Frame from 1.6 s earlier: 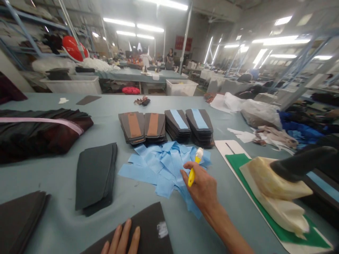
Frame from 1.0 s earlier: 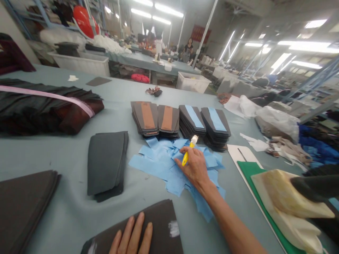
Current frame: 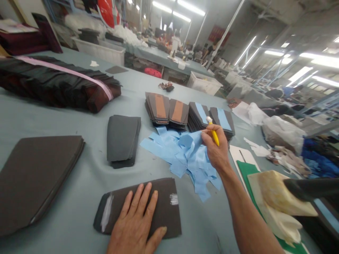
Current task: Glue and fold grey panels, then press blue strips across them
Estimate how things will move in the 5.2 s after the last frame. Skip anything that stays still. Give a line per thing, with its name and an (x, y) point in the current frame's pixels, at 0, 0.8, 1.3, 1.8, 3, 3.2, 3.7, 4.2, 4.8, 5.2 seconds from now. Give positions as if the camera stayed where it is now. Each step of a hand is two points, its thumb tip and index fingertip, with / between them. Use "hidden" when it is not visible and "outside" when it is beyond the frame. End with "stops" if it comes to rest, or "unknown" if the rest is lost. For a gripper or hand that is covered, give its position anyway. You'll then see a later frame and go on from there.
yellow-handled glue brush: (213, 131) (185, 164) (189, 174) (193, 225) (143, 217) (137, 215) (133, 195) (130, 192) stops
light blue ribbon strip: (198, 139) (164, 183) (176, 207) (159, 253) (116, 236) (117, 234) (119, 225) (123, 223) stops
left hand: (161, 223)/(158, 193) (173, 226)/(183, 202) (164, 213)/(183, 225) (147, 250)/(174, 216) (125, 231)/(141, 220) (128, 228)/(140, 233) (105, 247)/(127, 225) (102, 249)/(125, 229) (104, 250)/(123, 228) outside/(122, 235)
right hand: (202, 134)/(206, 130) (170, 168)/(177, 167) (172, 175)/(179, 171) (174, 243)/outside (124, 225)/(132, 230) (121, 219)/(127, 226) (122, 208)/(122, 210) (119, 208)/(122, 206) stops

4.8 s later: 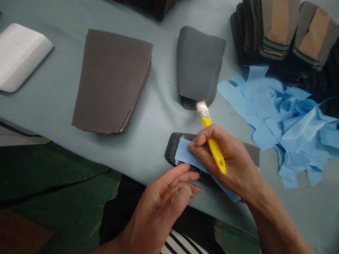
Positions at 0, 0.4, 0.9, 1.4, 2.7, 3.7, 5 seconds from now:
light blue ribbon strip: (201, 165) (201, 165) (201, 166) (201, 166) (195, 161) (189, 155) (187, 151)
left hand: (189, 184)/(190, 167) (191, 190)/(194, 174) (176, 171)/(184, 159) (178, 166)/(184, 154) (179, 167)/(183, 150) stops

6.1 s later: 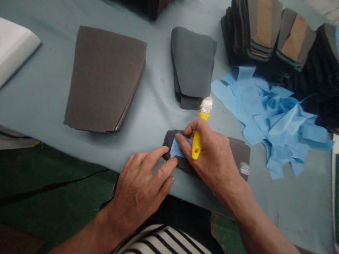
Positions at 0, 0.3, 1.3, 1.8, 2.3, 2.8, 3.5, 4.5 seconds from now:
yellow-handled glue brush: (201, 127) (201, 127) (203, 127) (203, 128) (204, 129) (208, 133) (277, 154) (309, 189)
light blue ribbon strip: (178, 150) (179, 150) (180, 148) (181, 147) (189, 152) (192, 142) (222, 158) (224, 160)
left hand: (168, 171)/(175, 160) (171, 169)/(176, 151) (172, 164)/(176, 150) (174, 160)/(177, 142) (183, 149)/(187, 145) (181, 151)/(187, 144) (181, 153)/(188, 144) (172, 152)/(188, 140)
right hand: (180, 137)/(186, 136) (180, 137)/(186, 136) (187, 136)/(187, 133) (193, 144)/(188, 134) (197, 149)/(188, 133) (198, 151)/(192, 137) (246, 156)/(252, 156) (274, 181)/(285, 187)

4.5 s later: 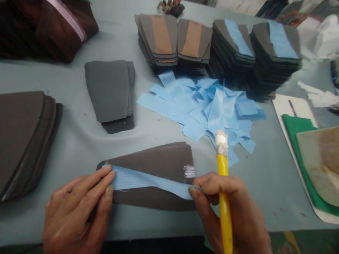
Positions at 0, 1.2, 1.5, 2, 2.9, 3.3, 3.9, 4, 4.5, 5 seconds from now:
yellow-handled glue brush: (224, 187) (214, 160) (219, 160) (215, 172) (222, 183) (206, 192) (202, 185) (210, 191) (225, 185) (219, 182)
light blue ribbon strip: (153, 181) (151, 173) (151, 172) (149, 172) (162, 173) (159, 172) (155, 172) (154, 173) (161, 172) (159, 174)
left hand: (107, 190)/(114, 173) (110, 190)/(115, 173) (110, 189)/(115, 171) (111, 188)/(116, 172) (105, 189)/(113, 177) (104, 191)/(113, 178) (99, 191)/(109, 178) (86, 193)/(93, 177) (76, 197)/(74, 180) (99, 184)/(91, 171)
right hand: (199, 187)/(202, 194) (191, 163)/(200, 163) (194, 163)/(204, 161) (190, 173)/(193, 176) (194, 182)/(195, 182) (180, 191)/(180, 186) (180, 189)/(180, 184) (183, 189)/(184, 188) (194, 186)/(201, 178) (190, 183)/(200, 174)

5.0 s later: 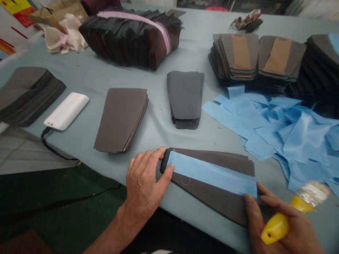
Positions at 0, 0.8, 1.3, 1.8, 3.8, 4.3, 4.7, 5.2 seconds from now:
yellow-handled glue brush: (294, 211) (293, 213) (294, 212) (295, 211) hidden hidden outside (334, 186)
grey panel with glossy red-brown reverse: (185, 95) (185, 95) (185, 95) (185, 95) (183, 93) (178, 49) (190, 86) (190, 120)
left hand: (168, 162)/(165, 149) (156, 166)/(160, 154) (164, 175)/(162, 157) (145, 176)/(144, 158) (182, 106)/(179, 98) (177, 59)/(170, 58) (166, 18)/(161, 58) (165, 76)/(165, 98)

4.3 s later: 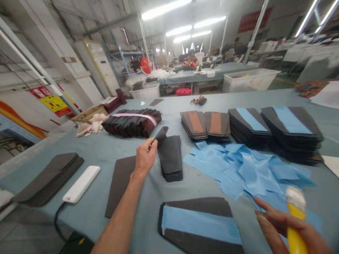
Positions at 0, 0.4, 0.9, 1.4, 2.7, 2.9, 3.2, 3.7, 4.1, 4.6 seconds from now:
yellow-handled glue brush: hidden (272, 218) (232, 212) (214, 206) (267, 207) (275, 231) outside (269, 248) (255, 232) (234, 200)
grey panel with glossy red-brown reverse: (160, 135) (165, 163) (162, 188) (169, 209) (198, 197) (199, 210) (200, 224) (199, 227) (200, 224) (204, 224)
left hand: (160, 142)/(157, 139) (150, 143)/(150, 152) (149, 174)/(153, 175) (156, 186)/(162, 191) (169, 198)/(175, 193) (166, 211)/(174, 205) (161, 223)/(170, 215) (163, 239)/(160, 206) (181, 253)/(186, 197) (187, 248)/(194, 198)

